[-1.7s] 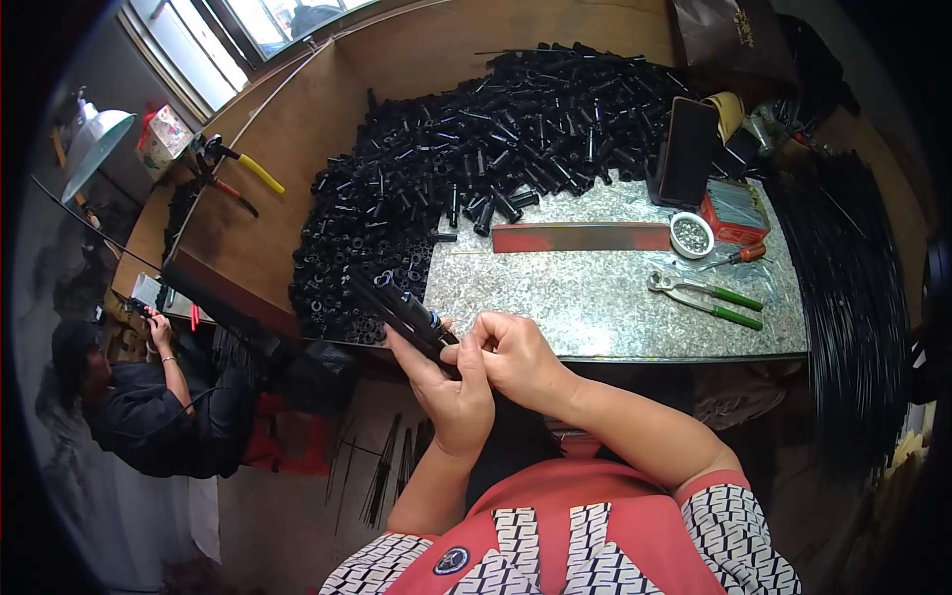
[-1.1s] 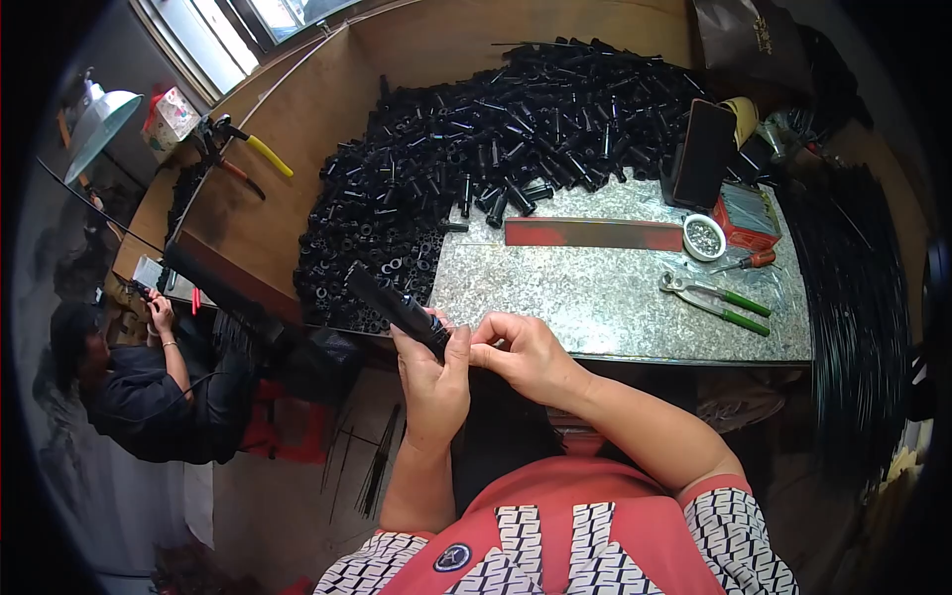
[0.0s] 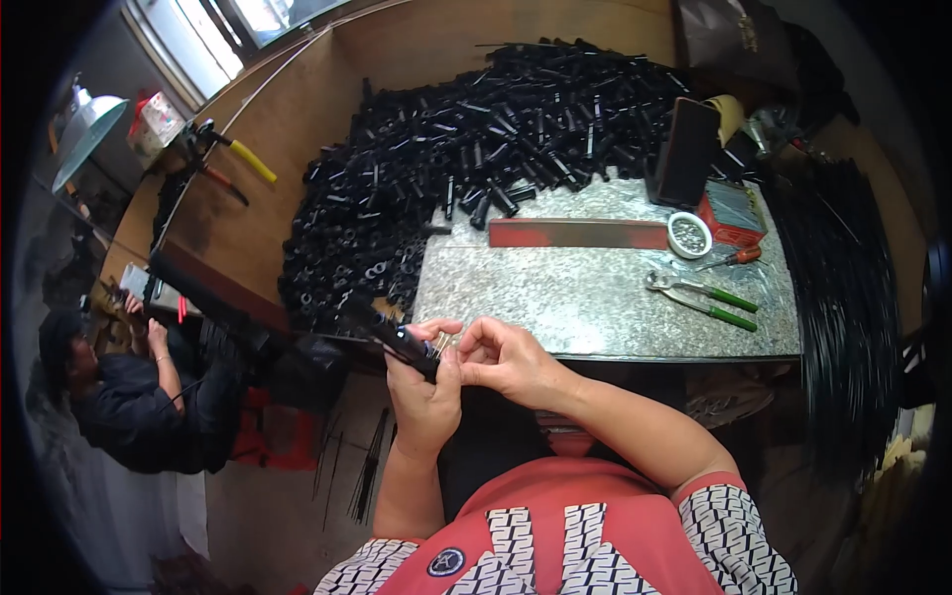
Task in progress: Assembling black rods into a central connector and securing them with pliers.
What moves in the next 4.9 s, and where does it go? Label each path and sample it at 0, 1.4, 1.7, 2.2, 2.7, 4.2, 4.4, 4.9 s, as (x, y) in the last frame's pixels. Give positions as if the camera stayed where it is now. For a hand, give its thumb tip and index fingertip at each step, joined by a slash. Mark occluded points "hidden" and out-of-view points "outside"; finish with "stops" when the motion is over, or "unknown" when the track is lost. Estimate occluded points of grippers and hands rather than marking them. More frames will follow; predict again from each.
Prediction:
bundle of black rods with central connector: (408, 348) (473, 385) (472, 379) (476, 379) (477, 379) (485, 385) (480, 370) (506, 376)
green-handled pliers: (699, 297) (691, 288) (679, 294) (617, 340) (606, 351) (556, 430) (555, 418) (580, 419)
left hand: (451, 350)/(428, 331) (528, 387)/(514, 382) (521, 377)/(505, 380) (526, 385)/(502, 385) (533, 420)/(498, 350) (517, 439)/(525, 387) (517, 421)/(524, 375) (542, 427)/(544, 381)
right hand: (454, 369)/(465, 355) (691, 311)/(705, 295) (689, 313)/(700, 305) (641, 362)/(661, 349) (624, 348)/(637, 327) (597, 450)/(599, 464) (590, 452)/(599, 418) (617, 475)/(613, 452)

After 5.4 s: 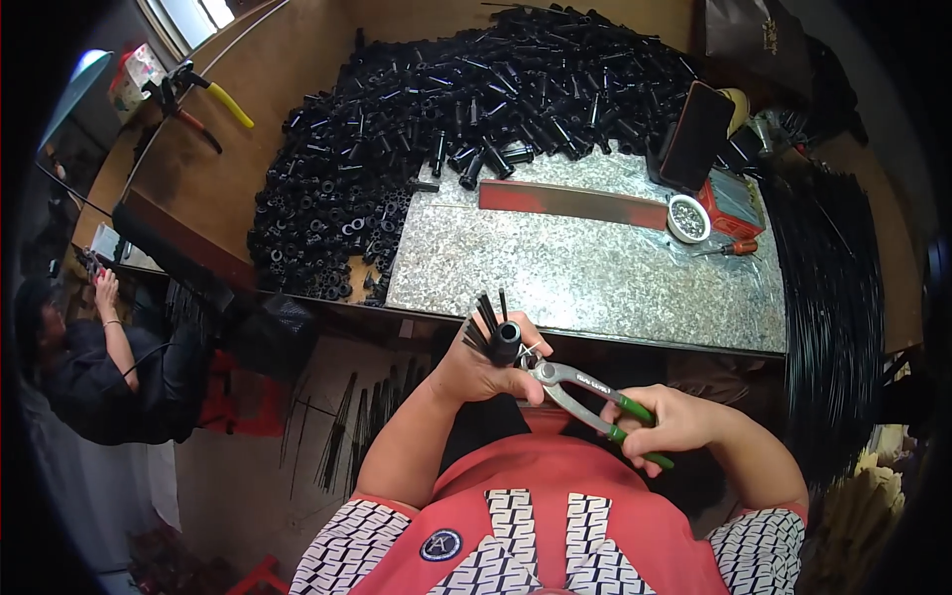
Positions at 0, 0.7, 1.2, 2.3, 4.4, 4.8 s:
green-handled pliers: (595, 403) (591, 357) (592, 365) (608, 382) (615, 339) (610, 344)
left hand: (531, 412)/(546, 353) (552, 379)/(537, 320) (542, 395)/(538, 311) (542, 416)/(524, 337) (534, 390)/(503, 353) (541, 377)/(512, 340)
right hand: (617, 453)/(615, 435) (614, 395)/(619, 339) (633, 404)/(614, 363) (662, 404)/(650, 344) (670, 334)/(683, 328) (661, 343)/(680, 343)

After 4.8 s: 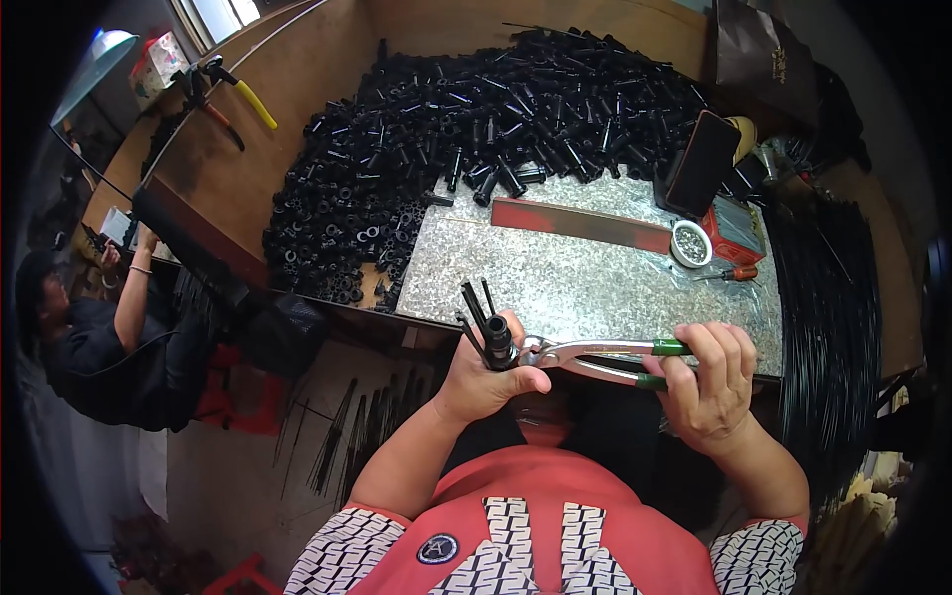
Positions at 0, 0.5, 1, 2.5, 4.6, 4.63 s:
bundle of black rods with central connector: (498, 344) (498, 340) (491, 378) (519, 362) (496, 360) (497, 363)
green-handled pliers: (610, 360) (606, 363) (590, 413) (601, 419) (583, 396) (584, 394)
left hand: (543, 388)/(516, 352) (545, 383)/(514, 352) (509, 426)/(505, 367) (539, 422)/(552, 366) (522, 422)/(548, 344) (524, 420)/(547, 343)
right hand: (658, 361)/(677, 361) (665, 366)/(679, 371) (628, 452)/(639, 412) (641, 417)/(631, 447) (610, 435)/(610, 399) (607, 431)/(610, 393)

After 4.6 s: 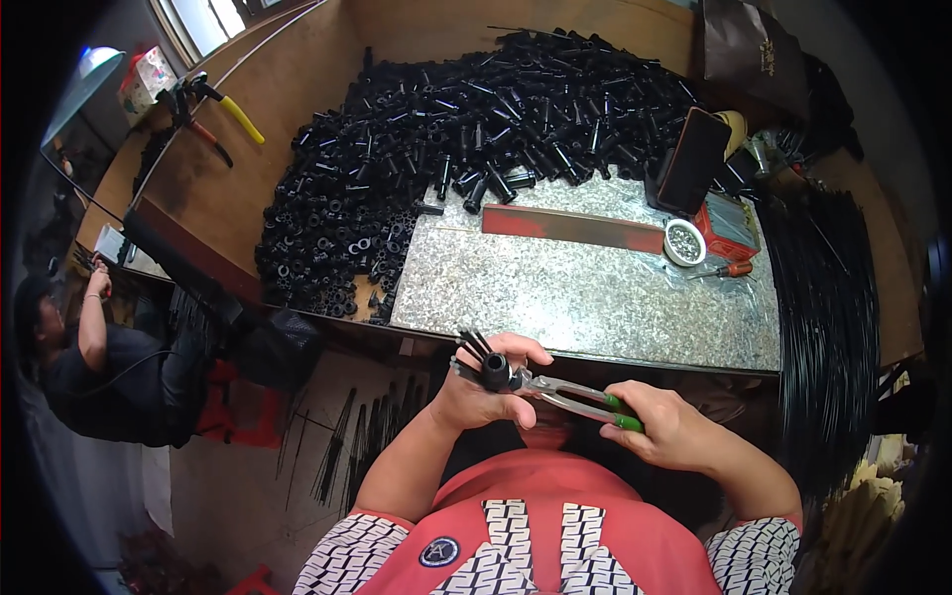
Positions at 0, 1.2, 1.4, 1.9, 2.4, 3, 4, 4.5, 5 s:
bundle of black rods with central connector: (494, 372) (472, 358) (473, 359) (475, 359) (519, 364) (532, 374) (528, 370) (504, 382) (468, 374)
green-handled pliers: (583, 399) (655, 221) (647, 224) (662, 210) (650, 309) (618, 361) (600, 381) (585, 331) (559, 402)
left hand: (522, 428)/(544, 350) (528, 387)/(506, 318) (530, 387)/(508, 319) (530, 384)/(508, 320) (571, 400)/(549, 318) (573, 413)/(554, 333) (569, 417)/(551, 330) (543, 440)/(544, 332) (511, 425)/(527, 353)
right hand: (607, 434)/(609, 397) (690, 245)/(686, 239) (677, 241)/(680, 240) (689, 245)/(693, 236) (571, 362)/(567, 361) (557, 388)/(555, 379) (547, 391)/(552, 374) (546, 409)/(561, 381) (616, 423)/(593, 373)

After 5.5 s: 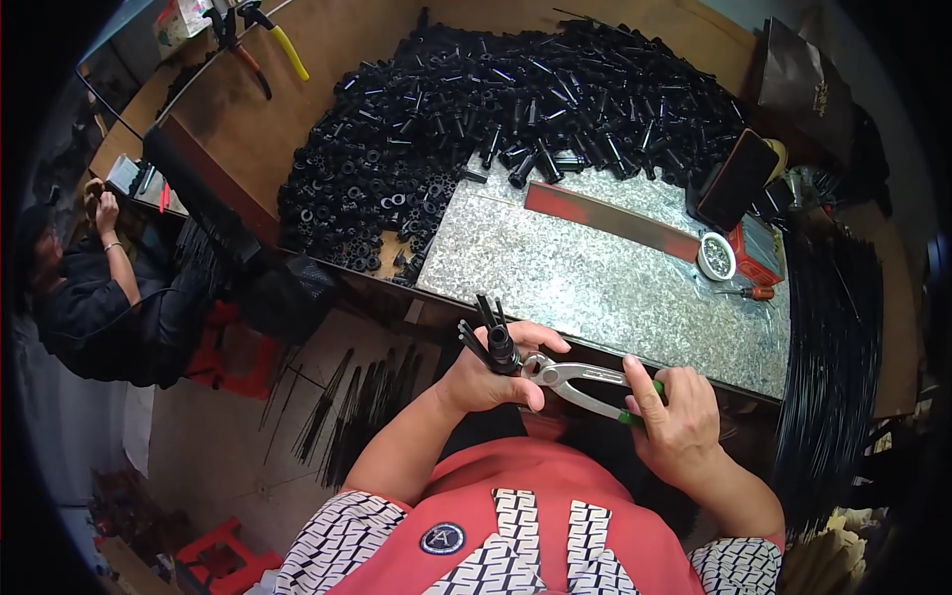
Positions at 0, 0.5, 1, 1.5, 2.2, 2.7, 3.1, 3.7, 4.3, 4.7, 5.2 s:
bundle of black rods with central connector: (501, 350) (507, 348) (504, 353) (501, 359) (486, 367) (740, 315) (579, 343) (645, 381) (667, 351) (654, 326) (679, 323)
green-handled pliers: (592, 388) (584, 394) (587, 401) (573, 398) (634, 301) stops
left hand: (540, 410)/(563, 347) (550, 413)/(559, 340) (545, 414)/(554, 363) (551, 387)/(553, 359) (315, 231)/(330, 278) (581, 444)/(577, 430) (650, 270)/(622, 171) (687, 320)/(661, 312) (703, 327)/(695, 318) (648, 270)/(659, 229) (413, 238)/(404, 230)
right hand: (641, 403)/(631, 358) (631, 432)/(622, 369) (641, 433)/(630, 382) (620, 441)/(616, 379) (531, 458)/(522, 397) (639, 385)/(645, 389) (541, 422)/(564, 414) (626, 361)/(645, 351) (664, 345)/(651, 339) (660, 307)/(657, 291) (684, 308)/(686, 282)

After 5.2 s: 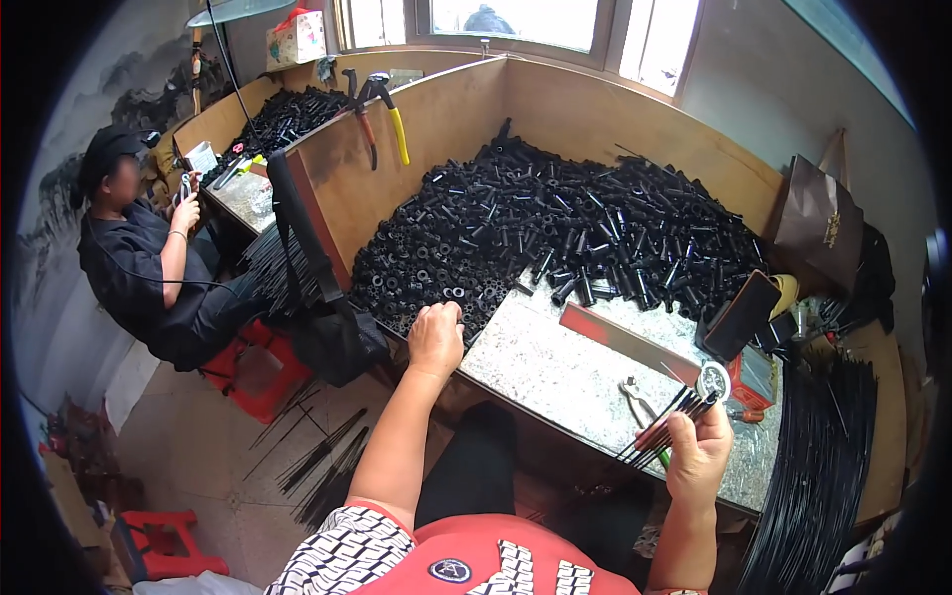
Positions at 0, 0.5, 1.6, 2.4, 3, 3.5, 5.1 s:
bundle of black rods with central connector: (663, 427) (653, 422) (611, 423) (614, 434) (618, 438) (615, 442) (601, 428)
small black ring connector: hidden (514, 299) (619, 354) (621, 369) (626, 372) (618, 382) (598, 408)
left hand: (461, 326)/(455, 317) (502, 290)/(517, 281) (611, 370)/(628, 339) (612, 373)/(628, 357) (614, 379)/(636, 355) (606, 386)/(629, 369) (602, 430)/(612, 408)
right hand: (670, 416)/(674, 396) (649, 421)/(662, 398) (615, 400)/(621, 379) (611, 399)/(601, 397) (613, 407)/(603, 418) (601, 414)/(596, 422) (582, 431)/(593, 425)

